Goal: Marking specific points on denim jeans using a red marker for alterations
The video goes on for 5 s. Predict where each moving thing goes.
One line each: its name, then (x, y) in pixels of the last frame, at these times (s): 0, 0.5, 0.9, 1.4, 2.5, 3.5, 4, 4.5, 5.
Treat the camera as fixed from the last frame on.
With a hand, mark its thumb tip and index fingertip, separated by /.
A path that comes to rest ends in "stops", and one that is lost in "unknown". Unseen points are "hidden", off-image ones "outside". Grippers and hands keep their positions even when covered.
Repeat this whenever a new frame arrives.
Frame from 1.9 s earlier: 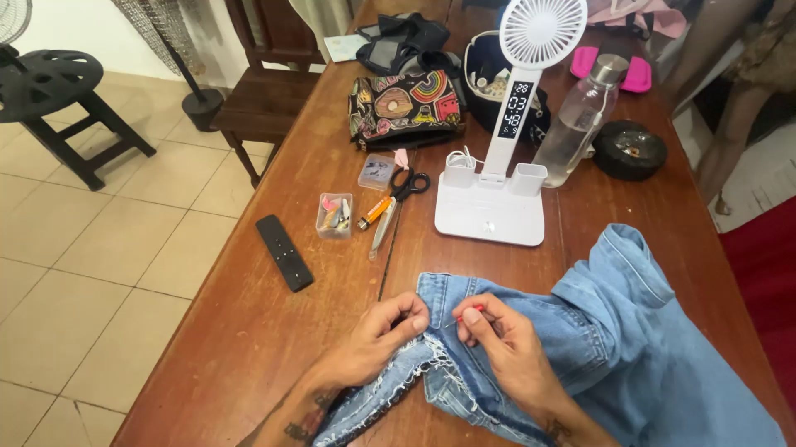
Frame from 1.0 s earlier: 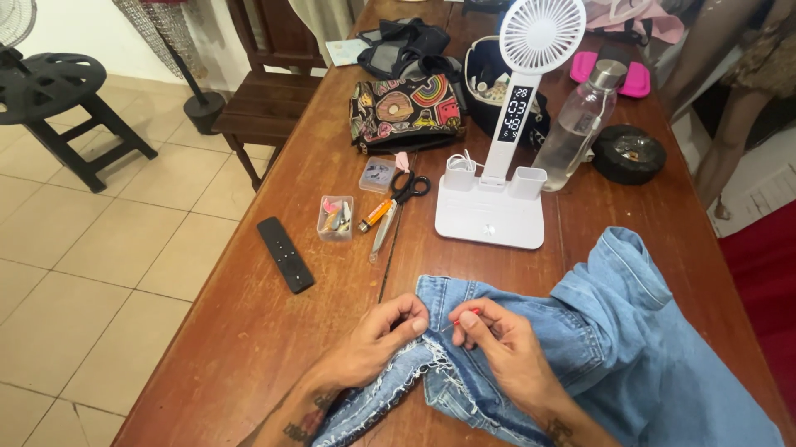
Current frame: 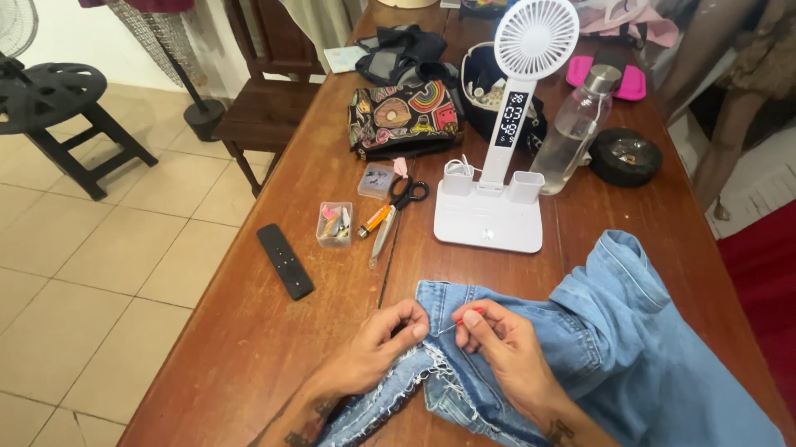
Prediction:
small red metal-tipped tool: (466, 318) (466, 320) (465, 320) (465, 319) (459, 325) (490, 302) (464, 319) (460, 321) (451, 337)
left hand: (426, 325)/(421, 338) (426, 324)/(422, 336) (425, 325)/(420, 337) (422, 320)/(420, 330) (423, 319)/(419, 332) (435, 339)/(426, 351) (424, 342)/(417, 349) (424, 338)/(421, 348) (424, 333)/(421, 340)
right hand: (465, 314)/(452, 321) (466, 314)/(453, 321) (461, 318)/(448, 326) (463, 316)/(449, 324) (456, 325)/(438, 330) (485, 302)/(479, 299) (464, 311)/(455, 321) (456, 318)/(451, 324) (448, 332)/(441, 342)

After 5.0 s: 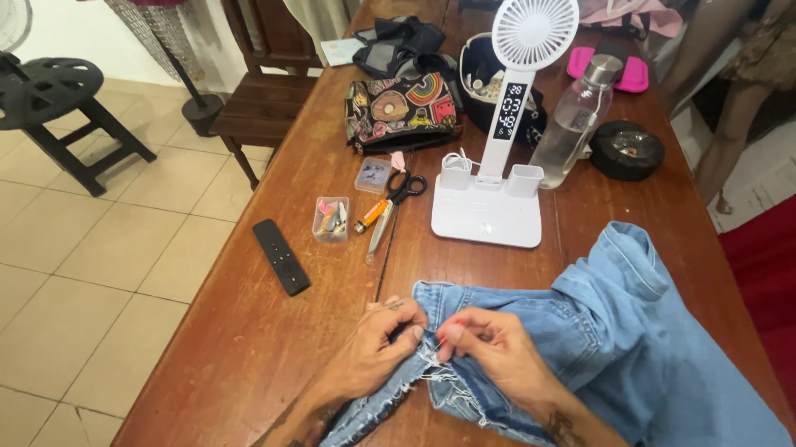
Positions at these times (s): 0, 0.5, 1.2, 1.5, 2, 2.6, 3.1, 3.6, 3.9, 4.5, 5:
light blue denim jeans: (577, 351) (580, 351) (577, 352) (575, 352) (586, 356) (579, 368) (598, 293) (578, 319) (573, 325) (587, 336) (581, 336)
small red metal-tipped tool: (448, 334) (454, 320) (454, 316) (446, 326) (481, 297) (619, 296) (599, 318) (577, 343) (562, 359) (492, 354) (495, 341)
left hand: (419, 330)/(417, 337) (420, 328)/(416, 339) (412, 324)/(411, 334) (413, 320)/(411, 333) (419, 362)/(418, 348) (440, 304)/(434, 307) (426, 115)/(437, 113) (423, 376)/(419, 342) (460, 410)/(442, 382) (460, 391)/(434, 403) (455, 410)/(442, 404)
right hand: (444, 329)/(437, 339) (451, 317)/(441, 323) (454, 312)/(445, 316) (444, 322)/(433, 326) (492, 292)/(482, 291) (599, 328)/(613, 295) (729, 152)/(739, 93) (636, 421)/(608, 379) (580, 383)/(559, 359) (504, 343)/(483, 344) (491, 345)/(479, 345)

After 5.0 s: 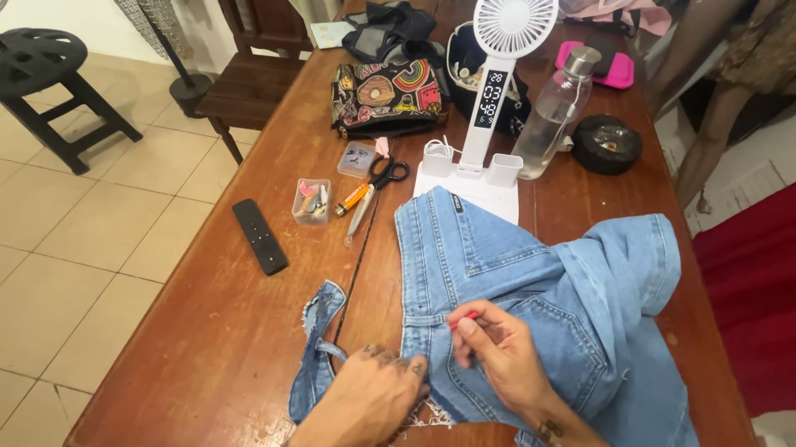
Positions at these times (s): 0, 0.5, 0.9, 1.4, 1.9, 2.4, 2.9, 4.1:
small red metal-tipped tool: (464, 319) (447, 353) (454, 356) (452, 355) (446, 362) (451, 351) (449, 352) (443, 351)
left hand: (424, 385)/(411, 380) (412, 365)/(403, 375) (408, 362)/(400, 370) (408, 365)/(399, 367) (407, 365)/(398, 367) (399, 351)/(396, 360) (401, 352)/(396, 360) (396, 343)/(386, 353)
right hand: (460, 323)/(449, 322) (443, 361)/(441, 356) (445, 359)/(443, 361) (443, 360)/(442, 362) (439, 367)/(435, 368) (448, 350)/(444, 352) (447, 353)/(443, 354) (439, 353)/(434, 353)

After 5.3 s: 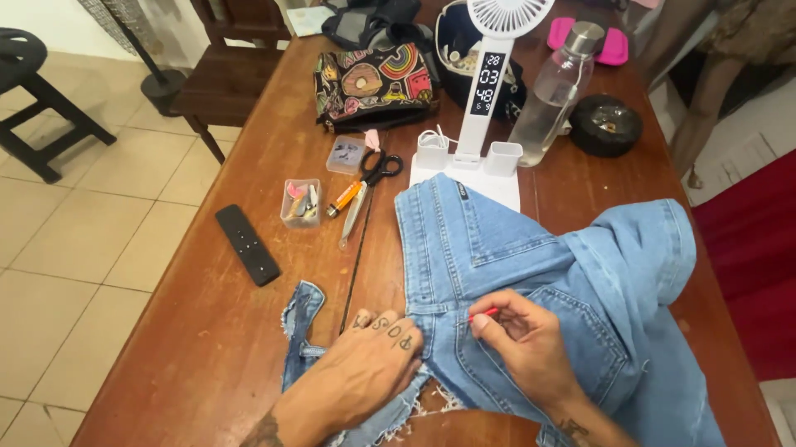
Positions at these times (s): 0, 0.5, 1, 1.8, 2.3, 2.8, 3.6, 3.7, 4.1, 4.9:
small red metal-tipped tool: (481, 315) (454, 329) (457, 307) (439, 328) (457, 307) (453, 308) (453, 309) (450, 310) (456, 306) (441, 320)
left hand: (421, 362)/(407, 356) (417, 364)/(404, 356) (418, 318)/(414, 323) (409, 311)/(407, 322) (408, 308)/(405, 321) (408, 308)/(405, 323) (404, 304)/(403, 317) (403, 304)/(402, 319) (398, 299)/(399, 312) (399, 299)/(400, 313)
right hand: (473, 320)/(470, 313) (448, 334)/(445, 332) (457, 306)/(449, 307) (438, 332)/(426, 330) (454, 307)/(444, 309) (453, 308)/(443, 310) (452, 308)/(441, 309) (449, 311)/(439, 311) (457, 302)/(445, 305) (442, 322)/(428, 316)

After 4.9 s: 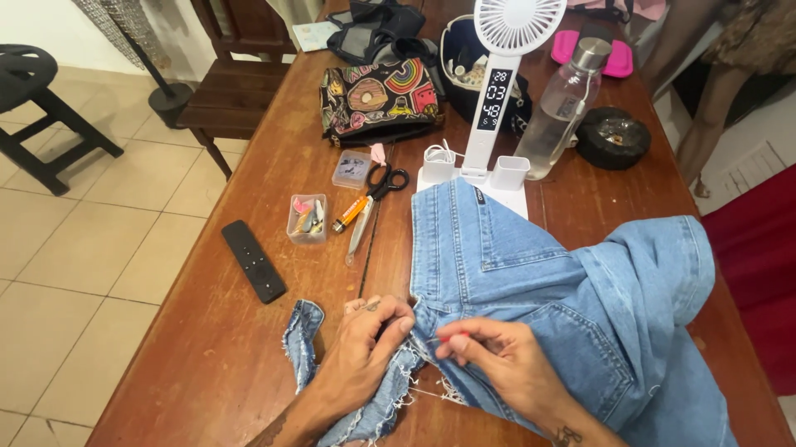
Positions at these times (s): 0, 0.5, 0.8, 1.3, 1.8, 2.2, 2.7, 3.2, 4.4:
small red metal-tipped tool: (450, 338) (480, 310) (498, 310) (479, 340) (471, 339) (476, 331) (469, 335) stops
left hand: (408, 318)/(409, 332) (431, 347)/(411, 321) (446, 359)/(429, 353) (440, 362)/(422, 373) (432, 352)/(426, 362) (432, 342)/(428, 350) (431, 335)/(427, 345) (431, 336)/(426, 345) (425, 329)/(424, 341)
right hand: (451, 341)/(437, 334) (474, 314)/(468, 307) (486, 316)/(483, 309) (471, 347)/(468, 344) (467, 341)/(463, 340) (473, 329)/(466, 336) (468, 333)/(458, 337) (470, 330)/(462, 334) (465, 333)/(455, 332)

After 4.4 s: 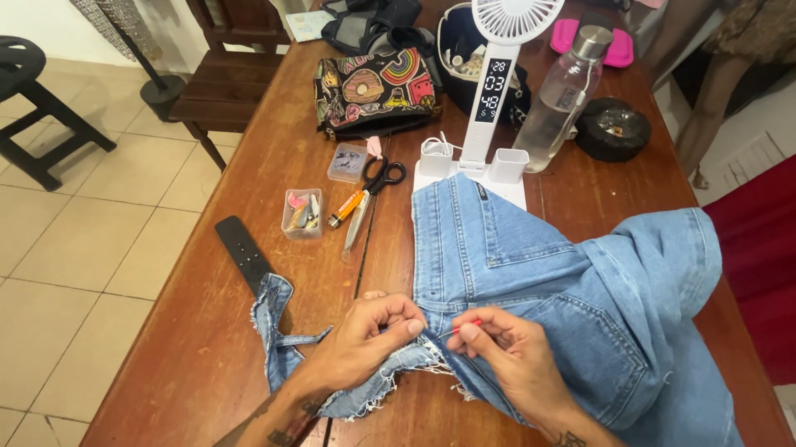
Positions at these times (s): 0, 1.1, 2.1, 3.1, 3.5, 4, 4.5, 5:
small red metal-tipped tool: (463, 327) (474, 312) (474, 322) (471, 328) (472, 328) (473, 328) (463, 340) (473, 325)
left hand: (422, 324)/(420, 336) (439, 351)/(415, 329) (449, 391)/(426, 361) (434, 337)/(430, 347) (435, 339)/(431, 350) (434, 337)/(428, 349) (432, 330)/(429, 340) (430, 332)/(426, 342)
right hand: (462, 328)/(451, 327) (476, 312)/(463, 313) (472, 322)/(461, 324) (471, 325)/(460, 330) (472, 325)/(461, 330) (473, 325)/(463, 330) (464, 338)/(452, 340) (476, 322)/(465, 327)

